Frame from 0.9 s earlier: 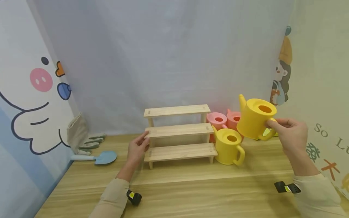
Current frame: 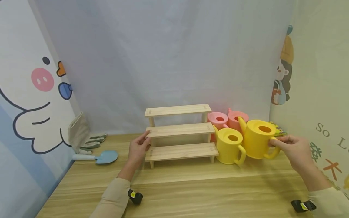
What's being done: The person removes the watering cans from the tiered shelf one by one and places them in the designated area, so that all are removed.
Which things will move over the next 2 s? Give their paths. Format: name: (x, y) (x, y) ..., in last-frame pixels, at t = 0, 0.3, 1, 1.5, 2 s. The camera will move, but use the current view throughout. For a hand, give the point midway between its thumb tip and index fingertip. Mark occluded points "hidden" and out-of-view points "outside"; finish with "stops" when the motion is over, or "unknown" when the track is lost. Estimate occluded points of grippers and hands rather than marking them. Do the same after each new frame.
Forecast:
yellow watering can: (258, 139) (256, 143) (254, 146) stops
right hand: (262, 140) (259, 143) (257, 146) stops

